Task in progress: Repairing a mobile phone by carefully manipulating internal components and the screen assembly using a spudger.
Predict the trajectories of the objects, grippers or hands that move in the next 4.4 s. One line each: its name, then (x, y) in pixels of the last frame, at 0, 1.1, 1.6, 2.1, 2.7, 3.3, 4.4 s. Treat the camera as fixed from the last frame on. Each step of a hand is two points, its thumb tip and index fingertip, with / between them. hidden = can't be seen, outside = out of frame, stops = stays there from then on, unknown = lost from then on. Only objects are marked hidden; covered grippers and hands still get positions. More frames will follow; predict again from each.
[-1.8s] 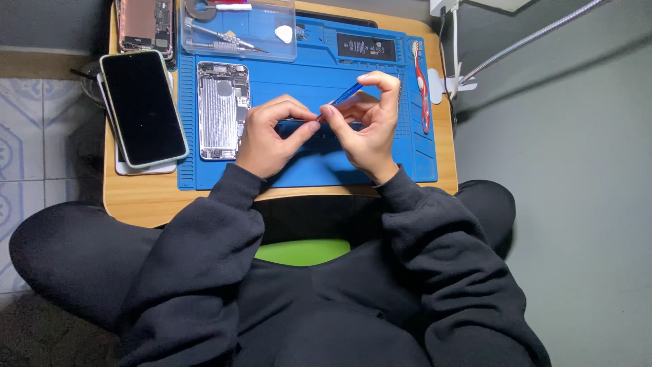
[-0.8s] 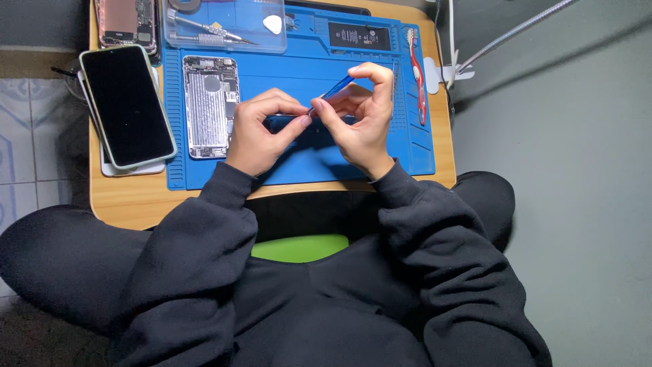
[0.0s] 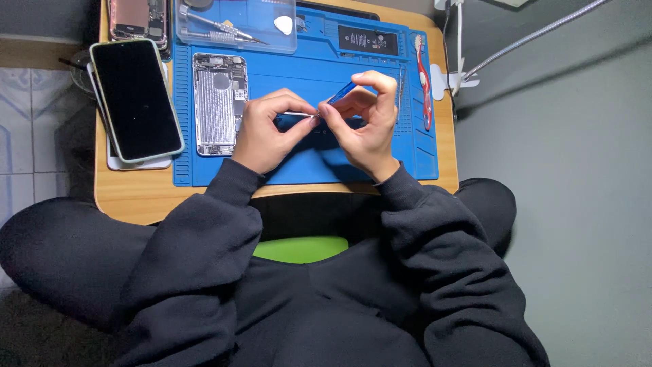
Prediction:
blue precision screwdriver: (341, 96) (320, 94) (324, 97) (327, 99) (328, 99) (325, 105) (327, 109)
right hand: (324, 105)/(357, 78) (315, 99)/(322, 86) (317, 93)/(327, 88) (319, 97)/(330, 88) (319, 97)/(330, 89) (315, 101)/(324, 97) (317, 107)/(330, 100)

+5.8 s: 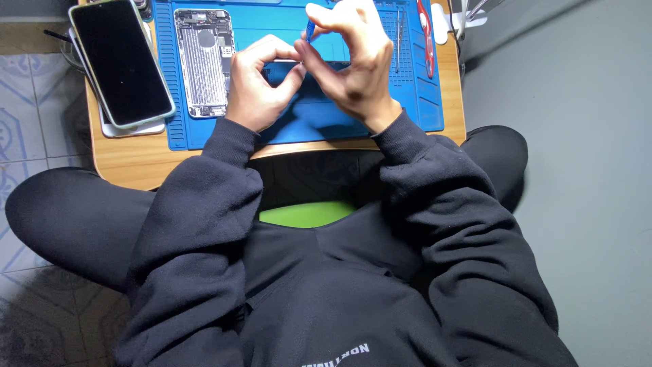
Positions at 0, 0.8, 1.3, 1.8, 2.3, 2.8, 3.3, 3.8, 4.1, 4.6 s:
blue precision screwdriver: (310, 31) (310, 32) (314, 28) (397, 19) (378, 52) (377, 68) stops
phone screen assembly: (303, 65) (303, 67) (302, 68) (309, 70) (312, 72) stops
right hand: (304, 38)/(312, 17) (301, 40)/(313, 15) (304, 39)/(320, 13) (385, 30)/(400, 6) (360, 51)/(364, 22) (359, 63)/(360, 65) stops

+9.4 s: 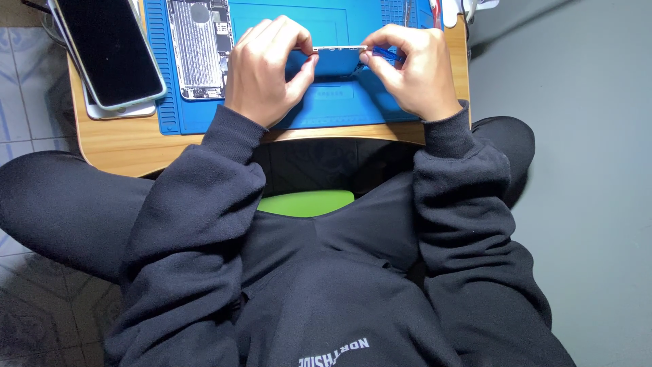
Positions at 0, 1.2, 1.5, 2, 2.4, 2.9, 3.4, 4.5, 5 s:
left hand: (311, 54)/(305, 51) (312, 54)/(305, 51) (312, 55)/(307, 52) (311, 54)/(306, 51) (312, 54)/(307, 52) (312, 54)/(306, 51) (313, 55)/(306, 52) (313, 55)/(306, 52) (327, 55)/(317, 48)

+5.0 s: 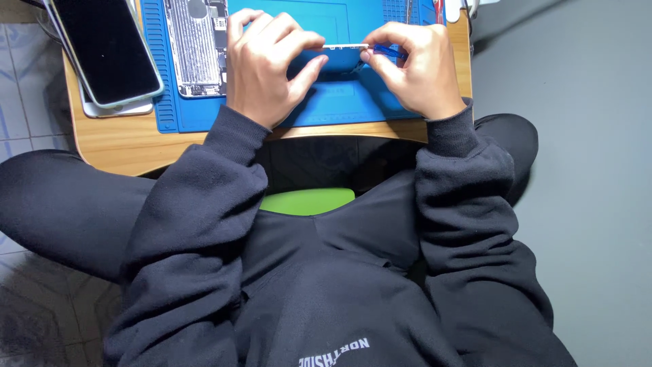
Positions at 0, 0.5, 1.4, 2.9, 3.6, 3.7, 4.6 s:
blue precision screwdriver: (385, 51) (379, 50) outside outside hidden hidden hidden
metal tweezers: (410, 11) (410, 11) hidden hidden outside outside outside
left hand: (327, 52)/(317, 44) (335, 54)/(322, 52) (311, 57)/(306, 57) (325, 39)/(327, 39) (320, 41)/(328, 54) (320, 41)/(329, 52) (329, 44)/(331, 49)
right hand: (364, 51)/(366, 51) (354, 59)/(353, 56) outside outside outside outside outside

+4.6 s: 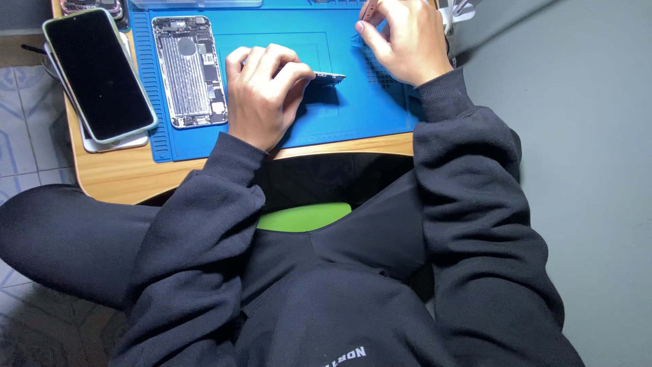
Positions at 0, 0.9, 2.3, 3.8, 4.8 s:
phone screen assembly: (303, 77) (302, 70) (302, 72) (302, 73) (300, 64)
metal tweezers: (369, 10) (377, 15) (375, 22) (372, 27) outside
left hand: (305, 71)/(307, 77) (308, 67)/(307, 69) (307, 68)/(307, 69) (309, 66)/(307, 65) (311, 58)/(299, 57)
right hand: (359, 23)/(368, 23) (363, 32)/(369, 33) (362, 37)/(369, 36) (362, 37)/(371, 31) outside/(384, 13)

